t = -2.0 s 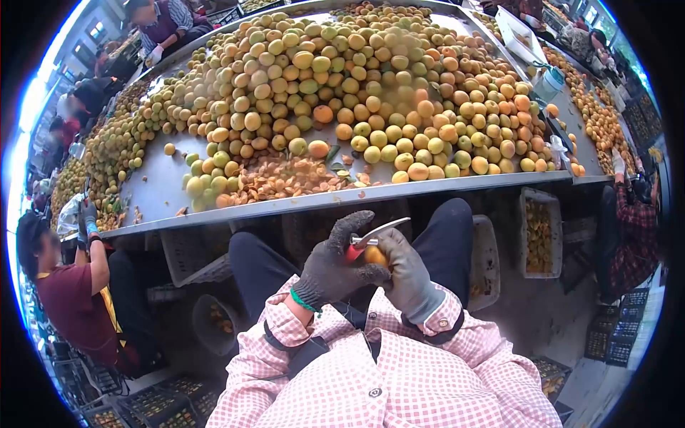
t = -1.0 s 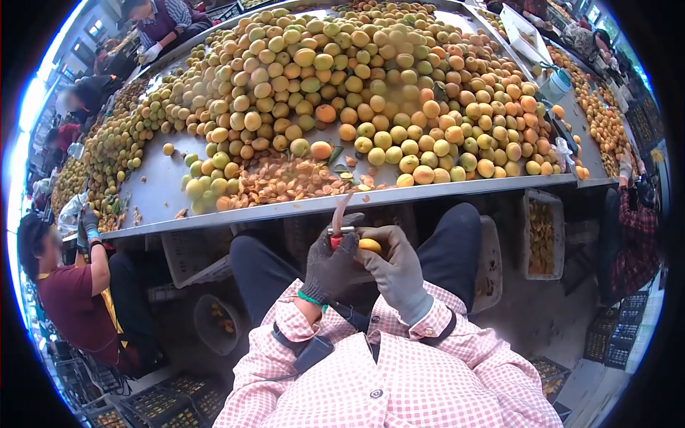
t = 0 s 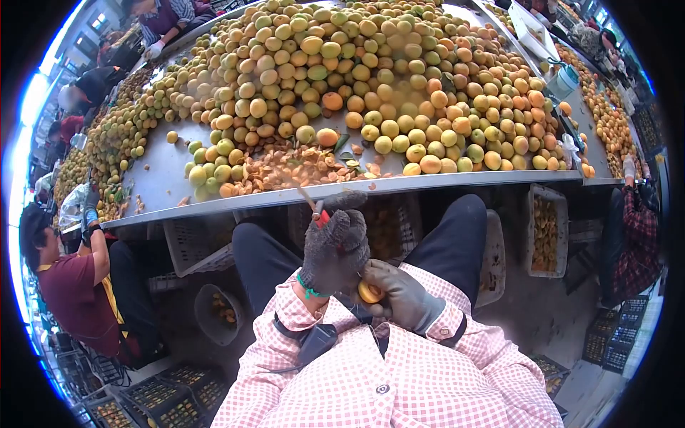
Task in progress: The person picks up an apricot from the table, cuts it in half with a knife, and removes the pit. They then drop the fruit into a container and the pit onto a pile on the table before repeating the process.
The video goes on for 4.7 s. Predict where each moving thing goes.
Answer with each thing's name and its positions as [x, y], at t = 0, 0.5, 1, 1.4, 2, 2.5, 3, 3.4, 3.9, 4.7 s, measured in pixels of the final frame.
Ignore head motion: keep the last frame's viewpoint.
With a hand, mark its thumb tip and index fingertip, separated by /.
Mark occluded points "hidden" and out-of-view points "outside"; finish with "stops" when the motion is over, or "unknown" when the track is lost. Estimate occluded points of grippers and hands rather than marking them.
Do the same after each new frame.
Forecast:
curved knife with red handle: [319, 214] [321, 220] [329, 226] [254, 216] [263, 229] [303, 227] [305, 231] [296, 232] [376, 260] [388, 252]
yellow-orange apricot: [370, 291] [371, 282] [374, 280] [375, 257] [334, 234] hidden hidden hidden hidden hidden
yellow apricot with orange blush: [327, 137] [327, 137] [327, 137] [327, 137] [327, 137] [322, 135] [331, 138] [351, 145] [412, 241] [424, 258]
left hand: [338, 213]/[360, 190] [347, 220]/[365, 216] [367, 230]/[375, 228] [262, 212]/[283, 209] [272, 226]/[284, 225] [324, 227]/[330, 229] [326, 230]/[331, 230] [320, 229]/[324, 229] [388, 282]/[382, 255] [393, 261]/[388, 239]
right hand: [366, 273]/[354, 280] [356, 289]/[358, 275] [363, 283]/[363, 265] [376, 224]/[360, 246] [323, 223]/[325, 236] [322, 140]/[325, 130] [333, 146]/[329, 128] [366, 134]/[349, 131] [403, 254]/[395, 223] [403, 280]/[415, 240]

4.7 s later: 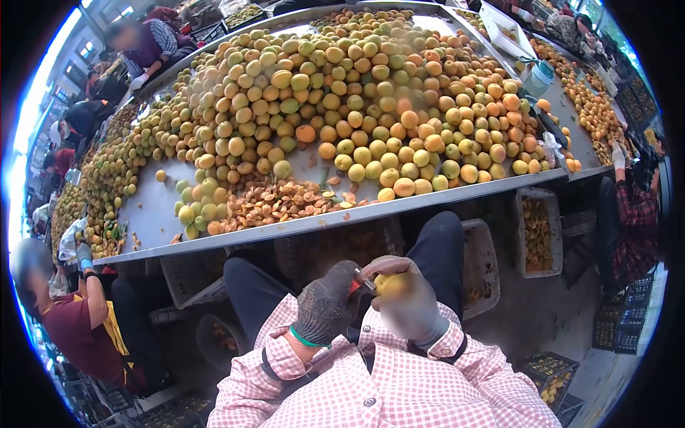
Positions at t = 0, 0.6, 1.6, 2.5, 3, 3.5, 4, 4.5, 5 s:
curved knife with red handle: [360, 281] [376, 267] [355, 299] [355, 285] [336, 283] [343, 287] [341, 299] [344, 302] [353, 274]
yellow apricot with orange blush: [392, 286] [388, 278] [404, 284] [384, 278] [385, 254] [382, 277] [371, 286] [376, 288] [375, 258]
left hand: [365, 289]/[357, 270] [366, 284]/[364, 266] [357, 315]/[355, 294] [356, 294]/[347, 284] [352, 293]/[347, 281] [357, 301]/[347, 286] [340, 307]/[341, 291] [346, 310]/[345, 290] [371, 291]/[357, 270]
right hand: [372, 308]/[380, 271] [369, 284]/[377, 265] [379, 311]/[392, 270] [360, 300]/[366, 262] [388, 275]/[388, 222] [361, 301]/[366, 257] [350, 313]/[359, 270] [350, 313]/[363, 272] [371, 261]/[367, 226]

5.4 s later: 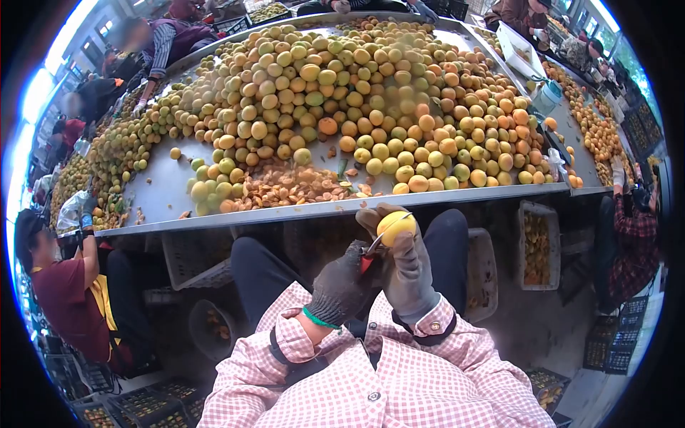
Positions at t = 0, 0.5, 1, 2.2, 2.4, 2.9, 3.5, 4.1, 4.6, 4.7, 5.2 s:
curved knife with red handle: [370, 254] [350, 259] [354, 250] [339, 234] [341, 234] [350, 221] [305, 212] [322, 238] [314, 258] [312, 241] [314, 239]
yellow apricot with orange blush: [397, 228] [395, 209] [393, 254] [371, 262] [372, 258] [361, 230] [390, 256] [358, 307] [370, 301] [371, 300] [372, 294]
left hand: [383, 267]/[370, 249] [358, 265]/[349, 256] [379, 270]/[366, 247] [378, 258]/[371, 238] [368, 244]/[366, 233] [374, 244]/[356, 219] [333, 227]/[336, 211] [356, 259]/[358, 246] [360, 269]/[368, 251] [357, 251]/[364, 232] [342, 238]/[354, 231]
right hand: [405, 235]/[385, 206] [414, 206]/[395, 194] [401, 230]/[383, 241] [372, 249]/[374, 241] [369, 249]/[371, 235] [369, 241]/[361, 227] [391, 259]/[382, 235] [349, 290]/[341, 291] [365, 294]/[350, 286] [362, 289]/[359, 276] [356, 302]/[360, 285]

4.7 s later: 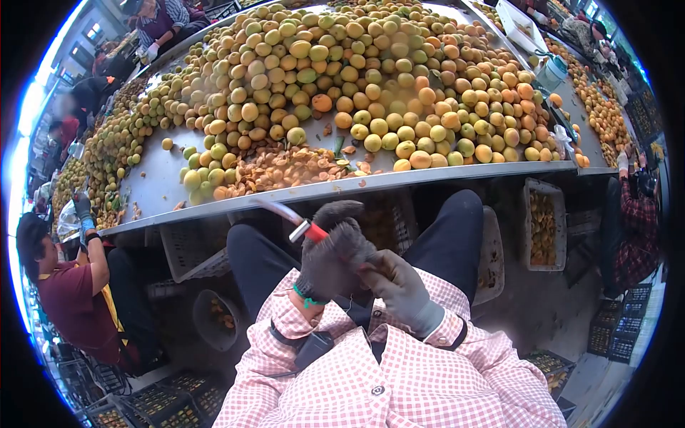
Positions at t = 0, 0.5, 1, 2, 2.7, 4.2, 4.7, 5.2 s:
curved knife with red handle: [305, 227] [306, 225] [320, 226] [262, 207] [264, 227] [363, 255] [367, 251] [353, 244]
yellow apricot with orange blush: [372, 288] [374, 281] [380, 281] [365, 250] hidden hidden hidden hidden
yellow-green apricot with red blush: [378, 126] [378, 126] [378, 126] [378, 126] hidden [397, 238] [391, 257] [403, 247]
left hand: [354, 237]/[362, 214] [337, 222]/[350, 214] [354, 229]/[365, 224] [277, 196]/[289, 207] [277, 222]/[288, 223] [383, 268]/[373, 250] [370, 262]/[361, 238] [375, 264]/[362, 246]
right hand: [363, 277]/[359, 262] [356, 290]/[361, 271] [361, 285]/[364, 269] [375, 222]/[354, 228] [343, 143]/[336, 125] [380, 257]/[382, 232] [372, 264]/[372, 247] [384, 265]/[390, 233]

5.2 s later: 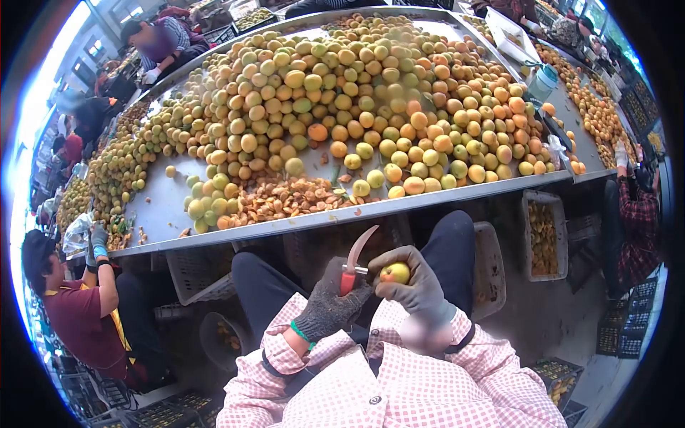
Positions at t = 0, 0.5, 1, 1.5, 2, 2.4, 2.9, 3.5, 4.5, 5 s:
curved knife with red handle: [349, 272] [355, 287] [359, 299] [347, 263] [358, 301] [357, 304] [360, 309] [368, 290] [349, 289] [352, 298]
yellow-green apricot with red blush: [395, 274] [380, 285] [374, 297] [401, 277] [409, 282] [393, 295] [393, 299] [389, 285] [387, 276] [383, 289]
left hand: [370, 289]/[358, 273] [369, 305]/[359, 282] [368, 312]/[363, 288] [368, 283]/[359, 251] [371, 308]/[368, 288] [360, 314]/[362, 292] [359, 317]/[366, 294] [379, 296]/[370, 277] [366, 296]/[358, 284] [355, 305]/[356, 288]
right hand: [376, 292]/[382, 261] [359, 304]/[372, 280] [356, 311]/[368, 287] [390, 290]/[391, 266] [404, 300]/[404, 264] [394, 313]/[395, 277] [395, 314]/[389, 280] [375, 288]/[374, 256] [378, 292]/[381, 252] [367, 306]/[378, 273]

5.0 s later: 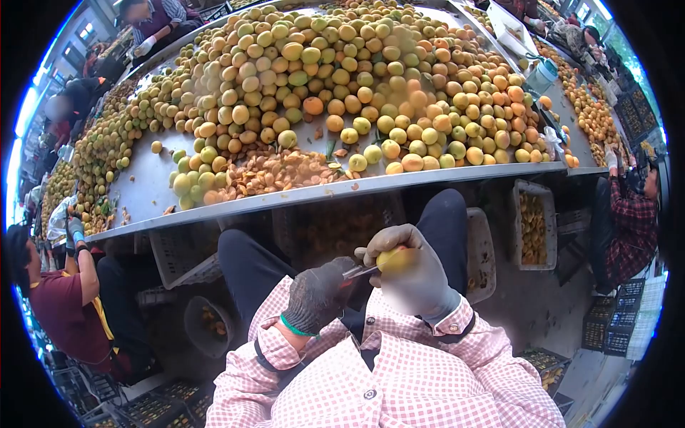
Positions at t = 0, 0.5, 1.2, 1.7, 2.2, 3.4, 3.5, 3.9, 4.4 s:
curved knife with red handle: [351, 276] [355, 259] [347, 257] [344, 241] [360, 268] [305, 219] [304, 220] [296, 229] [307, 228]
yellow-green apricot with red blush: [396, 261] [388, 242] [379, 219] [382, 238] hidden [334, 235] [332, 235] [373, 245] [362, 304]
left hand: [353, 284]/[356, 266] [359, 270]/[353, 255] [354, 263]/[349, 253] [373, 259]/[359, 227] [388, 275]/[385, 242] [305, 214]/[345, 206] [306, 217]/[344, 207] [314, 230]/[323, 221] [340, 231]/[354, 212]
right hand: [372, 283]/[384, 247] [366, 262]/[375, 228] [397, 218]/[371, 201] [392, 222]/[375, 229] [358, 255]/[370, 243] [374, 211]/[364, 226] [371, 214]/[359, 215] [364, 244]/[364, 234] [354, 283]/[338, 288]

